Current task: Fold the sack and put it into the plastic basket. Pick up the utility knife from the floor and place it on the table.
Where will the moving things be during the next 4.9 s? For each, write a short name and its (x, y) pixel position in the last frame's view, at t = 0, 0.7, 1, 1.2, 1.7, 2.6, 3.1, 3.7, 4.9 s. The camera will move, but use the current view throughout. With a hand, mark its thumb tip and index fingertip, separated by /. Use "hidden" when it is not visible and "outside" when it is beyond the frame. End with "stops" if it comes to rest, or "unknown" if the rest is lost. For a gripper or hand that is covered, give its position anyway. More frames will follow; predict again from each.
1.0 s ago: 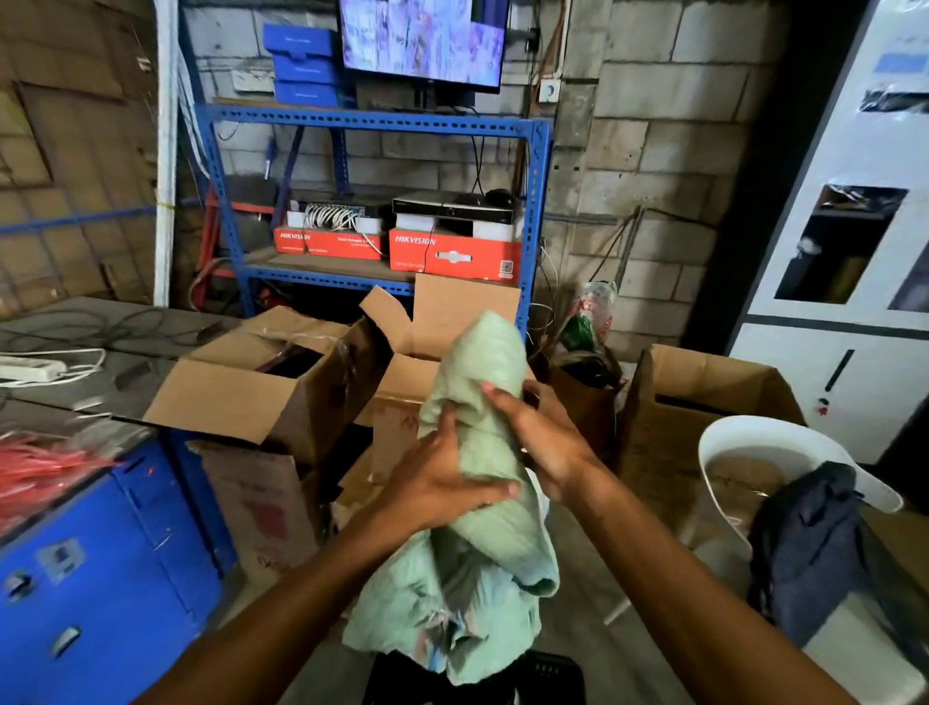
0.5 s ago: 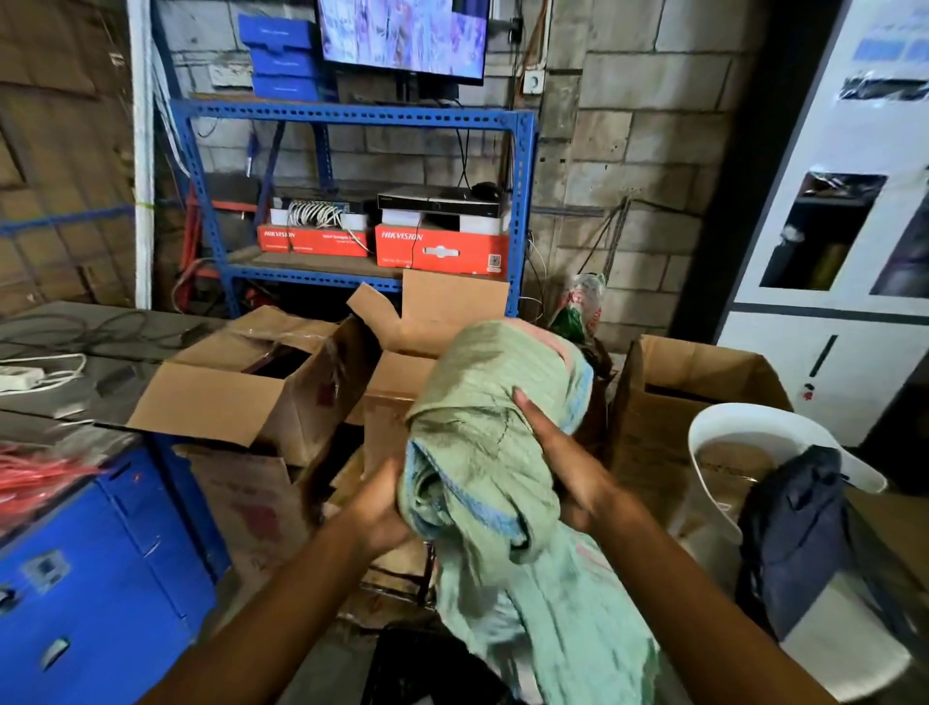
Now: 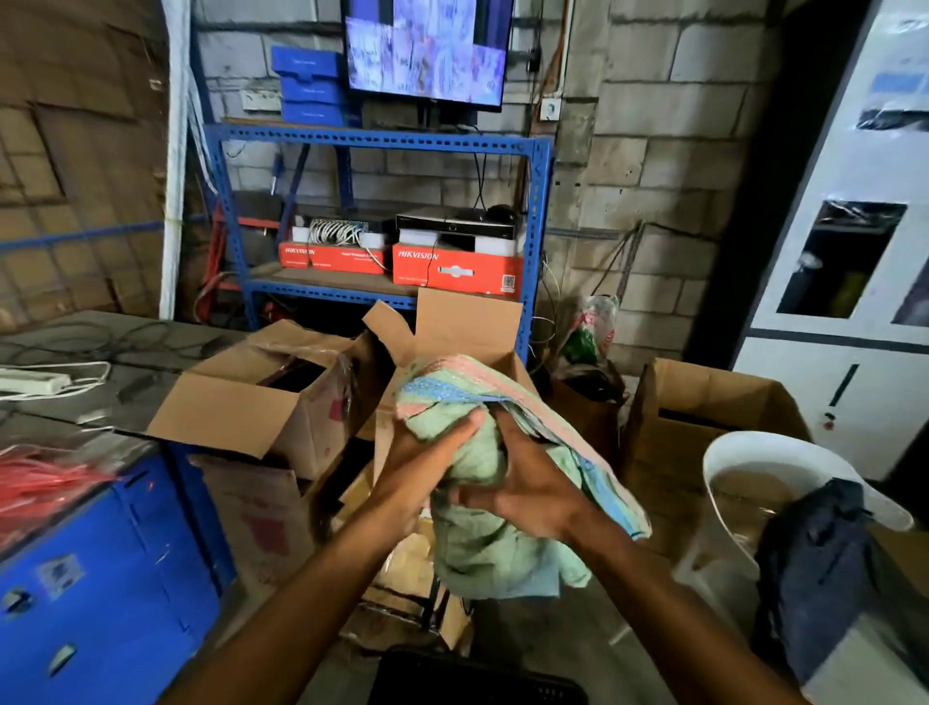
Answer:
green woven sack: (501, 472) (495, 516) (463, 471) (438, 507) outside hidden hidden hidden hidden
left hand: (482, 413)/(459, 399) (425, 446)/(400, 434) (398, 426)/(390, 415) (371, 461)/(341, 441) outside unknown
right hand: (446, 490)/(472, 407) (490, 445)/(531, 371) (460, 417)/(460, 361) (430, 401)/(393, 404) outside unknown

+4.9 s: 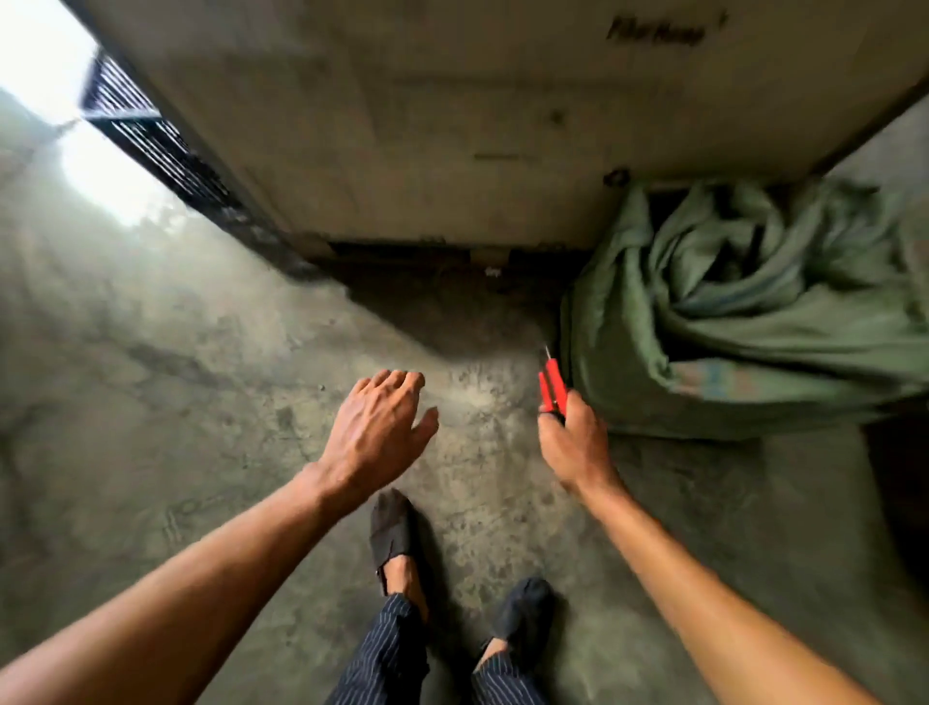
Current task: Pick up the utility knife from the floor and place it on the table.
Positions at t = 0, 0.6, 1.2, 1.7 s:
red utility knife: (555, 390) hidden outside outside

